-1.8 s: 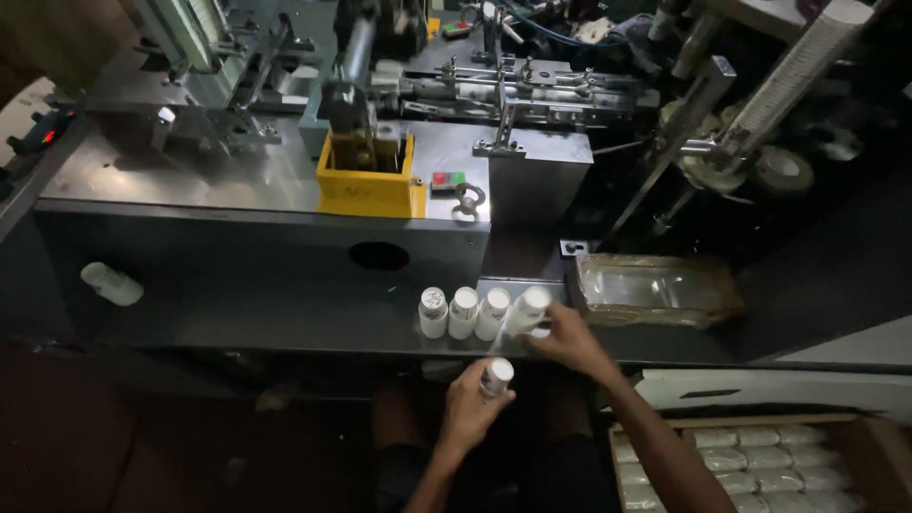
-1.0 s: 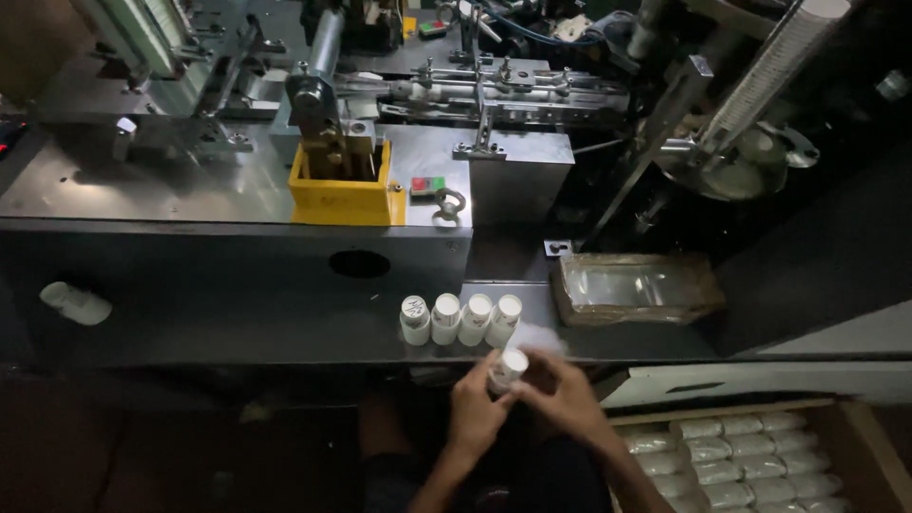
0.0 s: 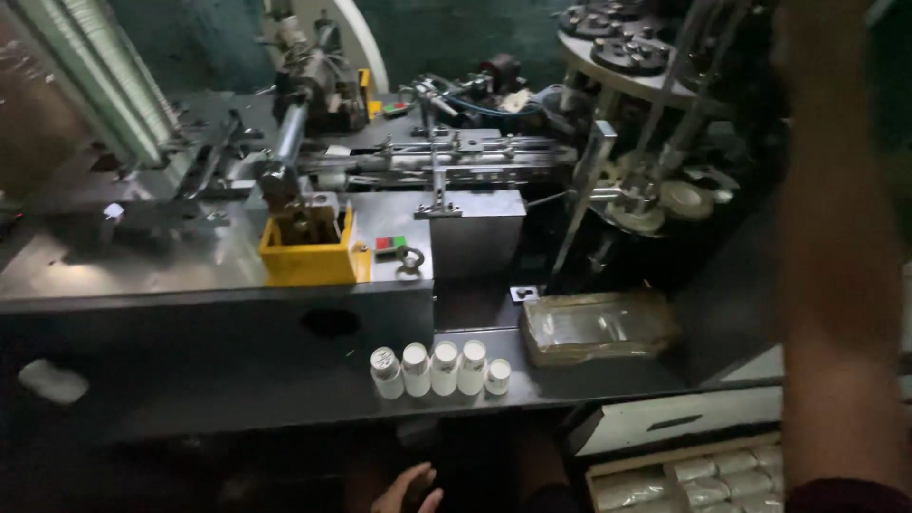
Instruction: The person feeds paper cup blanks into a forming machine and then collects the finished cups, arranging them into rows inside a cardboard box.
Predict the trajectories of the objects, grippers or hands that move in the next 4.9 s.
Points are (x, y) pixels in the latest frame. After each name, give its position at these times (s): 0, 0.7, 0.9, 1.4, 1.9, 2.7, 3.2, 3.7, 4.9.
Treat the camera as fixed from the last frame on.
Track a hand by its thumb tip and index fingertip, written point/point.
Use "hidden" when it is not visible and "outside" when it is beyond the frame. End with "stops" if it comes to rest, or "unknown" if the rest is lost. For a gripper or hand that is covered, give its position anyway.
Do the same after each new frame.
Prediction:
long white paper cup stack: (562, 269) (439, 432) (454, 453) (462, 482) (485, 477) (484, 447) (495, 435) (448, 445) (520, 358)
small stack of printed paper cups: hidden (625, 184) (625, 184) (625, 184) (625, 184) (625, 184) (625, 184) (625, 184) (638, 143)
left hand: (435, 489)/(424, 462) (374, 418)/(379, 390) (390, 426)/(405, 405) (407, 431)/(432, 419) (419, 439)/(434, 416) (501, 465)/(479, 438) (506, 452)/(487, 420) (472, 456)/(450, 431) (508, 469)/(503, 449)
right hand: (662, 87)/(688, 37) (468, 466)/(464, 411) (462, 492)/(466, 432) outside/(471, 457) outside/(500, 463) (493, 398)/(496, 370) (502, 433)/(503, 397) (499, 401)/(505, 360) (641, 147)/(665, 102)

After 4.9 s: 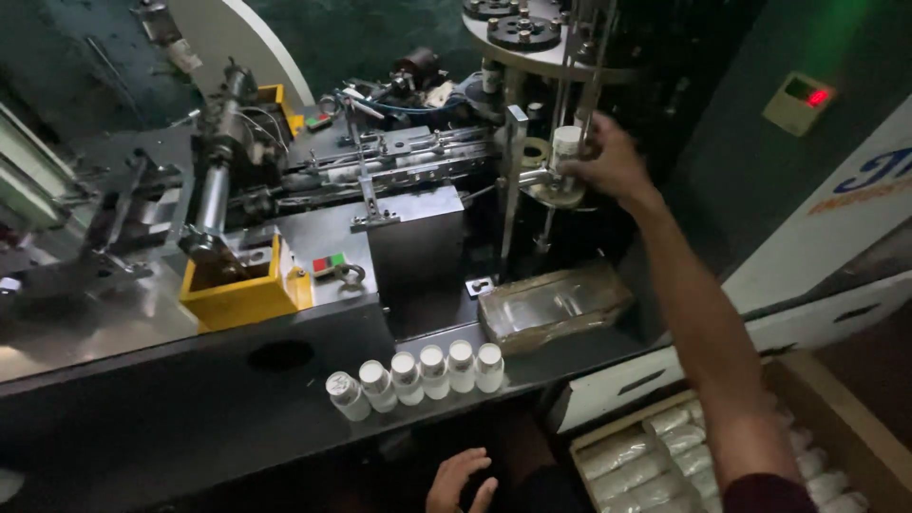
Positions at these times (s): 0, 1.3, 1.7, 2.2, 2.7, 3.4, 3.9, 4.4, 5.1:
long white paper cup stack: (489, 368) (499, 375) (499, 376) (498, 384) (498, 384) (498, 384) (496, 374) stops
small stack of printed paper cups: (567, 150) (491, 433) (515, 438) (525, 444) (541, 437) (508, 452) (486, 447) (499, 419) (306, 410)
left hand: (490, 481)/(483, 462) (502, 454)/(478, 415) (519, 454)/(506, 422) (529, 460)/(518, 423) (544, 455)/(538, 420) (514, 469)/(502, 432) (498, 460)/(485, 422) (510, 433)/(495, 394) (323, 412)/(296, 398)
right hand: (569, 153)/(585, 110) (497, 381)/(502, 349) (497, 400)/(499, 360) (534, 400)/(534, 365) (536, 372)/(542, 349) (521, 402)/(524, 369) (494, 398)/(502, 370) (504, 362)/(508, 338) (532, 320)/(540, 325)

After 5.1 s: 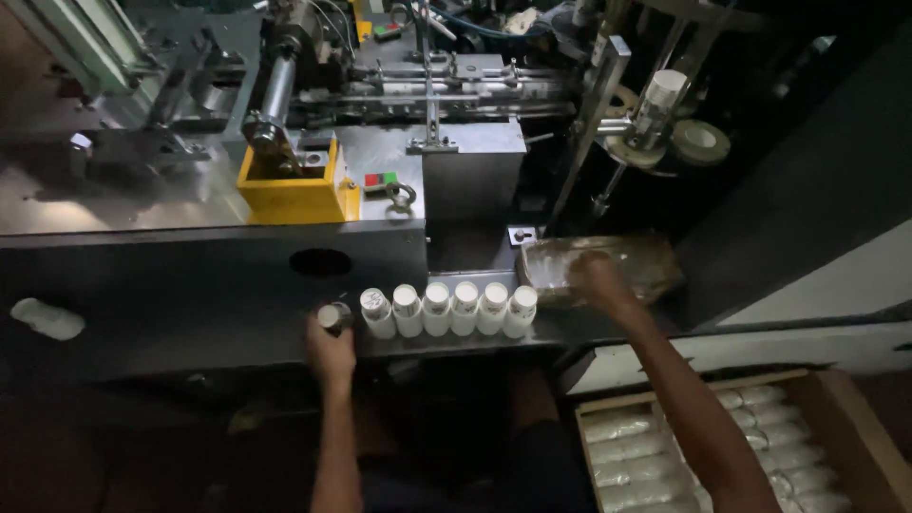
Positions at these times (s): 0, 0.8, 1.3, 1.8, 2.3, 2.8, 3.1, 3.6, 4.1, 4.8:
long white paper cup stack: (520, 312) (520, 312) (520, 312) (520, 312) (520, 312) (535, 346) (561, 437) hidden hidden hidden
clear plastic sleeve: (584, 271) (523, 345) (512, 356) (496, 409) (536, 365) (548, 339) (556, 423) hidden hidden hidden
clear plastic sleeve: hidden hidden hidden hidden hidden hidden hidden hidden (565, 279) (509, 406)
left hand: (348, 323)/(324, 306) (480, 350)/(481, 354) (480, 379)/(478, 385) (498, 364)/(490, 386) (512, 341)/(518, 342) (506, 356)/(503, 354) (525, 382)/(532, 357) (529, 396)/(527, 384) (529, 408)/(530, 393) (480, 366)/(481, 392)
right hand: (571, 269)/(578, 275) (564, 328)/(565, 312) (563, 318)/(558, 301) (513, 407)/(502, 398) (550, 315)/(539, 322) (541, 359)/(536, 344) (527, 367)/(518, 357) (579, 431)/(572, 406) (579, 273)/(575, 277) (536, 371)/(532, 350)

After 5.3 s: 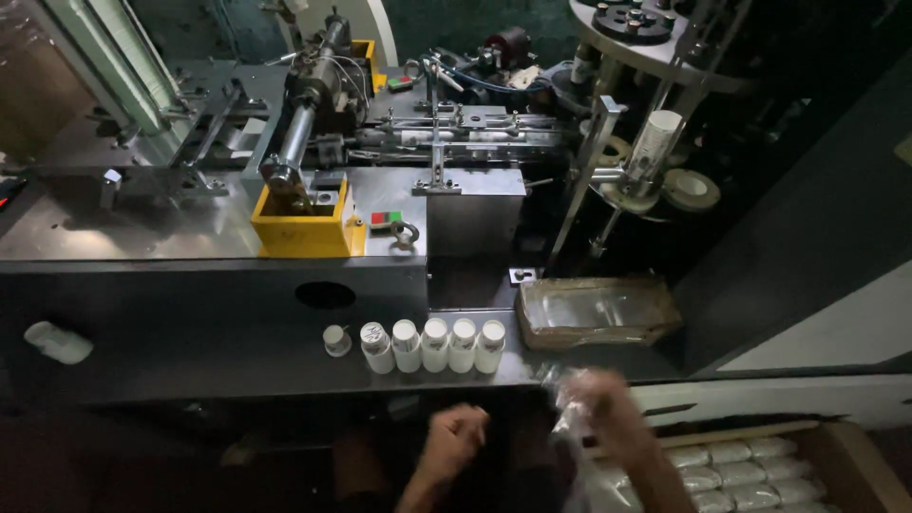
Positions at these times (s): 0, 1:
short white paper cup stack: (489, 346) (508, 370)
clear plastic sleeve: (573, 427) (518, 350)
left hand: (492, 418)/(485, 432) (485, 373)/(481, 378)
right hand: (569, 388)/(561, 412) (523, 367)/(523, 363)

